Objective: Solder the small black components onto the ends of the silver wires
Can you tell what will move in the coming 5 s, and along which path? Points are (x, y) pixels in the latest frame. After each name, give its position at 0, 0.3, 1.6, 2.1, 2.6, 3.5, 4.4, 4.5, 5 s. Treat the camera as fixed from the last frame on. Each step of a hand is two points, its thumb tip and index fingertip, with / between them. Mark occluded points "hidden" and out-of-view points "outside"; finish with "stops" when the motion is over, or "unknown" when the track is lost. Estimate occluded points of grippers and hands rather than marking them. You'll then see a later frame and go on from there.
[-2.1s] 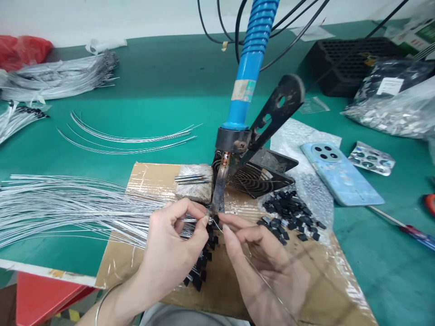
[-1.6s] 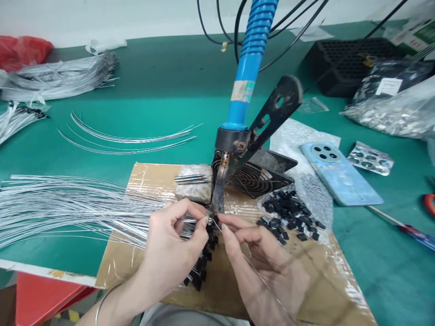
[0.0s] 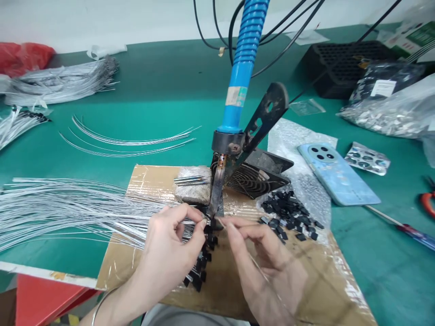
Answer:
thin solder wire: (256, 264) (357, 256) hidden hidden hidden (245, 270) (256, 283) (258, 286) (254, 277)
silver wire pair with black component: (116, 220) (82, 202) hidden hidden hidden hidden hidden hidden hidden
silver wire pair: hidden hidden (126, 145) (140, 131) (87, 198) (121, 227) (118, 233) stops
left hand: (200, 221)/(202, 231) (164, 194)/(171, 193) (172, 151)/(172, 142) (146, 130)/(147, 129) (142, 225)/(136, 231) (180, 249)/(181, 253) (207, 250)/(204, 261) (207, 253)/(204, 263) (200, 247)/(197, 258)
right hand: (232, 230)/(235, 240) (391, 245)/(320, 229) (345, 236)/(314, 242) (341, 233)/(314, 241) (263, 254)/(258, 261) (211, 254)/(217, 273) (220, 259)/(213, 267) (221, 262)/(214, 269) (299, 257)/(261, 251)

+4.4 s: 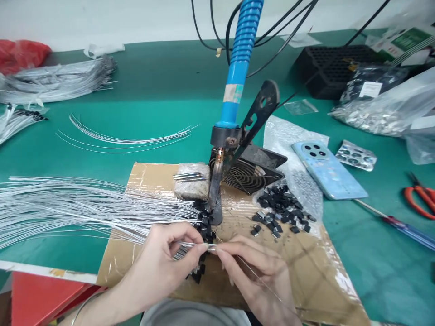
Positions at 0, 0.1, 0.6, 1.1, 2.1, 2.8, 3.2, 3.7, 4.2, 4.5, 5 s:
thin solder wire: (253, 272) (254, 275) (250, 266) (246, 258) (245, 252) (244, 251) (244, 248) (244, 251) (252, 254) (245, 252) (247, 252)
silver wire pair: (119, 227) (119, 229) (119, 229) (117, 226) (115, 228) (110, 231) (112, 231) (109, 236) (108, 243) stops
left hand: (206, 243)/(203, 254) (206, 246)/(203, 256) (199, 241)/(197, 251) (202, 237)/(201, 246) (202, 238)/(199, 252) (204, 236)/(201, 250) (204, 236)/(202, 249) (204, 234)/(204, 251) (202, 229)/(202, 243) (203, 231)/(202, 244) (204, 235)/(206, 249)
right hand: (219, 251)/(212, 258) (220, 254)/(213, 260) (293, 247)/(257, 242) (215, 241)/(208, 238) (219, 241)/(208, 242) (216, 239)/(209, 241) (218, 236)/(211, 245) (218, 236)/(211, 239) (225, 233)/(212, 229) (215, 236)/(211, 236) (218, 239)/(214, 243)

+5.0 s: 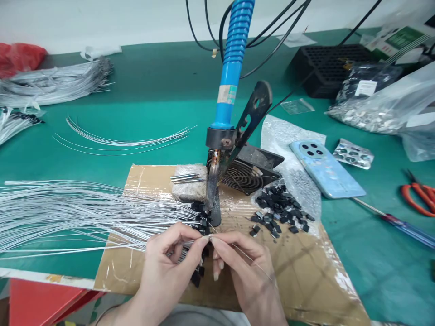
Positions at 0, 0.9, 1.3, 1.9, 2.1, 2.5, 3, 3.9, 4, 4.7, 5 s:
thin solder wire: (245, 254) (245, 252) (245, 253) (242, 264) (281, 261) (283, 249) (286, 247) (255, 254) stops
silver wire pair: (105, 248) (106, 245) (107, 245) (107, 247) (107, 246) (106, 243) (106, 243) (113, 236) (113, 236) (114, 228) (113, 225)
small black component: hidden (254, 230) (254, 230) (254, 230) (254, 231) (255, 232) (250, 228) (213, 234) (214, 234) (214, 234) (214, 230)
left hand: (202, 238)/(204, 251) (200, 237)/(203, 249) (200, 238)/(203, 247) (198, 234)/(200, 245) (198, 232)/(199, 241) (200, 234)/(203, 241) (201, 232)/(203, 239) (209, 233)/(210, 245) (209, 233)/(210, 245) (209, 234)/(208, 245) (208, 229)/(207, 240)
right hand: (216, 241)/(212, 246) (217, 238)/(212, 245) (218, 239)/(213, 246) (226, 238)/(212, 237) (249, 237)/(246, 229) (257, 225)/(260, 226) (248, 230)/(251, 227) (215, 228)/(214, 232) (215, 228)/(214, 233) (216, 228)/(215, 233) (243, 227)/(221, 218)

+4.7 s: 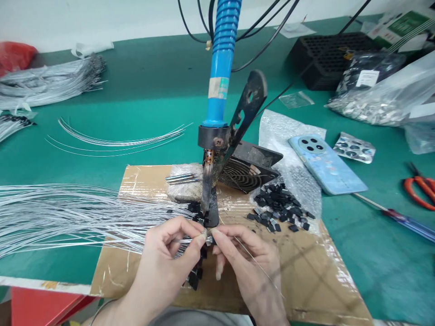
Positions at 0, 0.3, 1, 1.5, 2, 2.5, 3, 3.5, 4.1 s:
silver wire pair: (105, 235) (104, 232) (102, 231) (101, 228) (101, 225) stops
small black component: (209, 239) (209, 235) (205, 226) (202, 221) (202, 217) stops
left hand: (205, 237)/(204, 249) (204, 232)/(204, 244) (201, 224)/(203, 235) (199, 219)/(201, 230) (200, 216)/(203, 224) (198, 213)/(201, 222) stops
right hand: (213, 231)/(212, 236) (241, 230)/(218, 220) (229, 243)/(235, 261) (227, 232)/(234, 254) (225, 227)/(235, 247) (225, 226)/(234, 246) stops

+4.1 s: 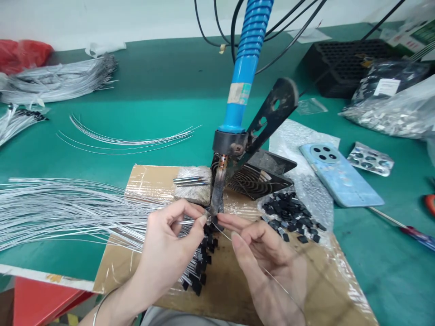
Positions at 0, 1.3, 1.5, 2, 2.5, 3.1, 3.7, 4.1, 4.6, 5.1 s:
right hand: (231, 231)/(239, 252) (226, 234)/(235, 252) (228, 233)/(235, 251) (226, 234)/(234, 251) (227, 237)/(235, 254) (227, 237)/(232, 254) stops

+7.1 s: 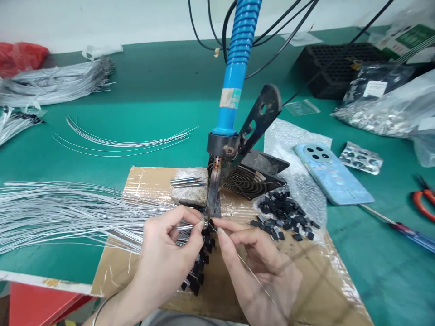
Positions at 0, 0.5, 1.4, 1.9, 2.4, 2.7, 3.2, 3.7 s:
thin solder wire: (249, 269) (249, 268) (249, 266) (249, 266) (250, 267) (250, 268) (255, 280) (291, 259)
small black component: (207, 223) (207, 222) (208, 222) (207, 222) (208, 223) (207, 223) (203, 227) (201, 240)
left hand: (201, 224)/(204, 233) (203, 223)/(204, 232) (202, 221)/(200, 228) (201, 220)/(201, 228) (203, 221)/(203, 230) (203, 222)/(202, 230) (194, 227)/(195, 236) (188, 237)/(190, 246)

